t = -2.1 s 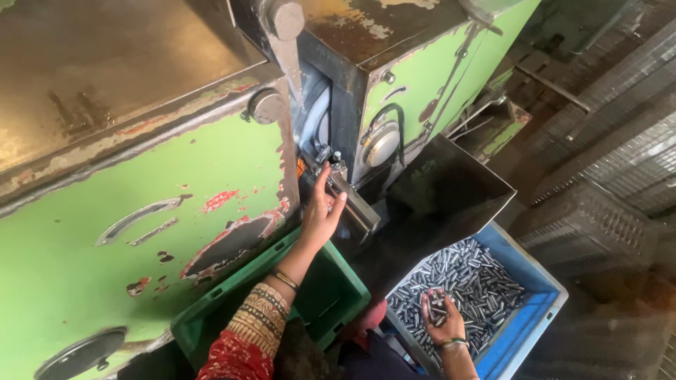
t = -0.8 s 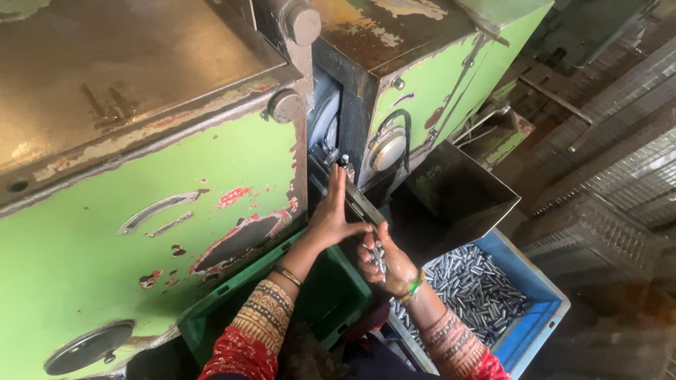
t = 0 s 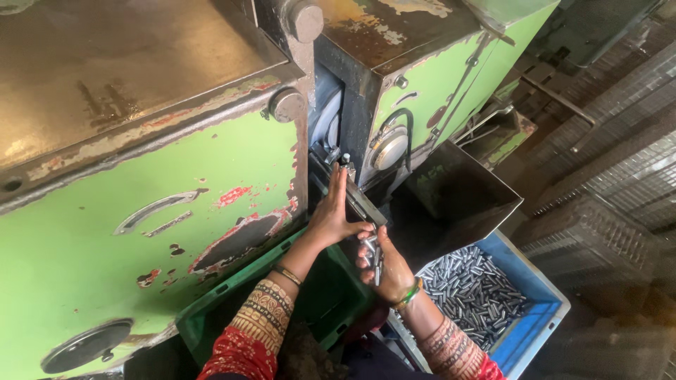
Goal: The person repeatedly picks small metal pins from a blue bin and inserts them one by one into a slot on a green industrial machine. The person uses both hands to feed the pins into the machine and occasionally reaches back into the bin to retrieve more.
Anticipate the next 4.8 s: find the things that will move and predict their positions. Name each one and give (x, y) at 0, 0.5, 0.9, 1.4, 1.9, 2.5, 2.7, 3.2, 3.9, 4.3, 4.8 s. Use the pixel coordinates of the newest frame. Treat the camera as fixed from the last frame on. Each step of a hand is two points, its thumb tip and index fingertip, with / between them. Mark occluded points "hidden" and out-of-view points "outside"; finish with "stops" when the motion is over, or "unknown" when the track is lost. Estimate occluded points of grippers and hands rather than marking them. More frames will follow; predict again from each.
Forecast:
handful of small metal pins: (374, 256) (383, 258) (384, 259) (382, 260) (382, 261) (383, 267) (381, 266) (375, 272) (378, 260) (382, 266) (388, 268)
left hand: (373, 229)/(340, 165) (368, 210)/(343, 166) (374, 227)/(344, 167) (366, 211)/(345, 169) (374, 226)/(344, 169) (365, 209)/(344, 169) (372, 223)/(344, 170) (372, 220)/(345, 169) (374, 235)/(347, 171) (375, 231)/(348, 171) (368, 213)/(348, 172)
right hand: (384, 229)/(364, 238) (388, 243)/(377, 229) (389, 239)/(385, 233) (391, 232)/(385, 238) (401, 238)/(388, 243) (391, 251)/(381, 240) (387, 244)/(384, 237) (384, 255)/(371, 250) (384, 234)/(374, 249) (390, 246)/(383, 245) (392, 251)/(392, 244)

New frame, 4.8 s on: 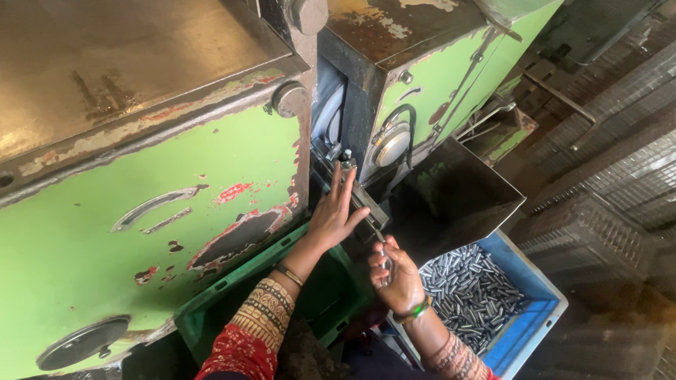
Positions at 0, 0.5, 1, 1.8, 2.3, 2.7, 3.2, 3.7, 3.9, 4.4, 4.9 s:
handful of small metal pins: (388, 265) (383, 261) (382, 264) (386, 270) (381, 259) (381, 269) (375, 265) (383, 265) (379, 258) (369, 253) (377, 234)
left hand: (368, 210)/(349, 168) (375, 225)/(351, 166) (368, 210)/(349, 167) (368, 210)/(349, 168) (375, 227)/(349, 166) (370, 214)/(350, 168) (375, 225)/(349, 166) (367, 208)/(348, 168) (373, 222)/(348, 167) (371, 217)/(349, 167) (374, 228)/(349, 169)
right hand: (391, 248)/(392, 241) (388, 250)/(384, 236) (386, 246)/(380, 237) (386, 249)/(381, 236) (383, 237)/(380, 236) (386, 250)/(375, 238) (383, 237)/(375, 240) (385, 242)/(380, 234) (383, 232)/(381, 232) (377, 256)/(369, 243) (384, 230)/(378, 230)

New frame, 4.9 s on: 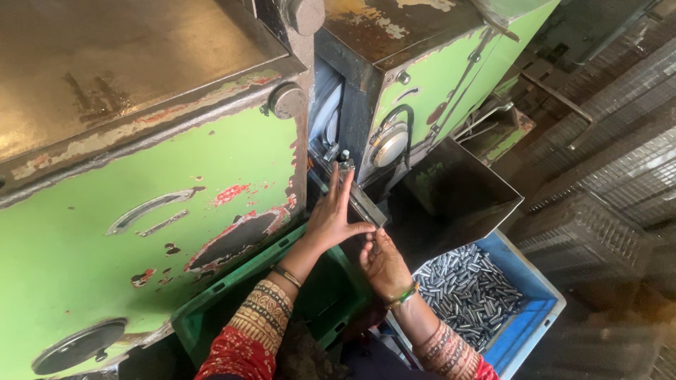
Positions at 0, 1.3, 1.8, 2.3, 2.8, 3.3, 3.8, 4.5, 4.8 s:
handful of small metal pins: hidden hidden hidden hidden hidden hidden hidden (441, 314) (425, 302)
left hand: (372, 229)/(347, 169) (357, 235)/(333, 171) (336, 222)/(316, 168) (333, 213)/(316, 169) (340, 203)/(328, 170) (335, 196)/(329, 171) (345, 198)/(334, 169) (341, 187)/(340, 167) (356, 201)/(333, 165)
right hand: (382, 230)/(377, 230) (419, 279)/(421, 277) (391, 302)/(417, 277) (385, 332)/(403, 294) (390, 325)/(398, 290) (400, 313)/(407, 298) (446, 282)/(445, 285) (455, 294)/(442, 292) (435, 282)/(421, 286)

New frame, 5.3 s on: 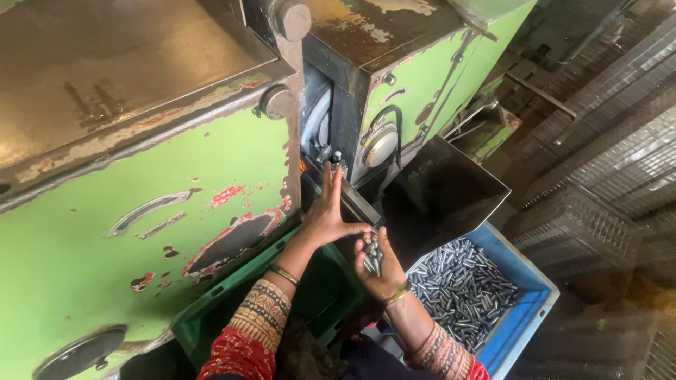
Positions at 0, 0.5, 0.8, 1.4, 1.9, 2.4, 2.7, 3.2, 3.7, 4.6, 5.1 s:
handful of small metal pins: (372, 256) (381, 256) (377, 263) (379, 262) (376, 267) (375, 262) (382, 267) (377, 260) (381, 271) (375, 273) (379, 261)
left hand: (369, 230)/(334, 164) (353, 201)/(334, 165) (359, 208)/(332, 165) (360, 207)/(336, 164) (364, 212)/(339, 167) (371, 227)/(341, 167) (366, 214)/(340, 167) (370, 231)/(340, 168) (364, 212)/(340, 168) (362, 210)/(342, 169) (368, 227)/(342, 169)
right hand: (384, 230)/(371, 236) (388, 235)/(382, 234) (385, 250)/(374, 236) (385, 246)/(374, 236) (382, 251)/(371, 237) (382, 246)/(373, 240) (381, 254)/(373, 235) (381, 236)/(378, 236) (385, 250)/(368, 238) (381, 251)/(363, 242) (383, 242)/(378, 231)

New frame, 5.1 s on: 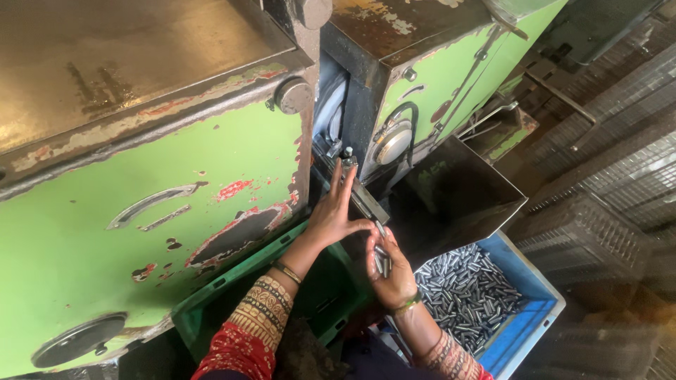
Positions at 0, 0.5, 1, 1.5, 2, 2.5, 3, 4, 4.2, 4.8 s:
handful of small metal pins: (382, 261) (374, 266) (379, 257) (375, 266) (378, 250) (377, 262) (377, 252) (372, 251) (370, 258) (375, 254)
left hand: (374, 226)/(351, 165) (373, 217)/(351, 165) (376, 230)/(350, 166) (369, 210)/(350, 165) (374, 224)/(351, 165) (372, 212)/(351, 165) (376, 227)/(350, 166) (375, 226)/(351, 165) (373, 217)/(351, 165) (374, 224)/(351, 167)
right hand: (388, 241)/(384, 230) (382, 254)/(369, 243) (389, 237)/(381, 239) (379, 255)/(371, 242) (385, 232)/(378, 231) (381, 254)/(375, 238) (389, 232)/(381, 234) (385, 234)/(377, 236) (378, 257)/(369, 241) (384, 235)/(380, 236)

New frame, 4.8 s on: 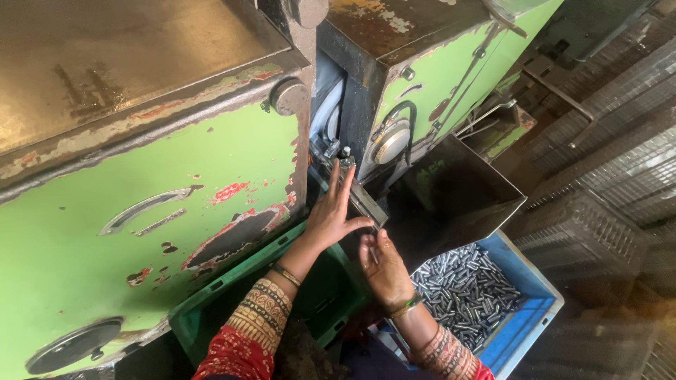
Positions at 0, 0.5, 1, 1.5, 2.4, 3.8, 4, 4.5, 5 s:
handful of small metal pins: (374, 253) (373, 243) (374, 229) hidden hidden hidden hidden hidden hidden
handful of small metal pins: hidden hidden hidden hidden hidden (430, 301) (436, 304) (426, 291) (373, 249)
left hand: (372, 223)/(350, 166) (366, 206)/(351, 167) (371, 229)/(346, 165) (351, 228)/(328, 167) (338, 209)/(323, 167) (334, 183)/(334, 169) (338, 186)/(336, 168) (361, 213)/(329, 161) (370, 227)/(338, 161)
right hand: (383, 235)/(378, 236) (382, 251)/(373, 238) (375, 229)/(377, 231) (415, 280)/(426, 271) (376, 313)/(393, 279) (418, 279)/(421, 274) (439, 279)/(429, 275) (438, 280)/(421, 273) (384, 232)/(369, 232)

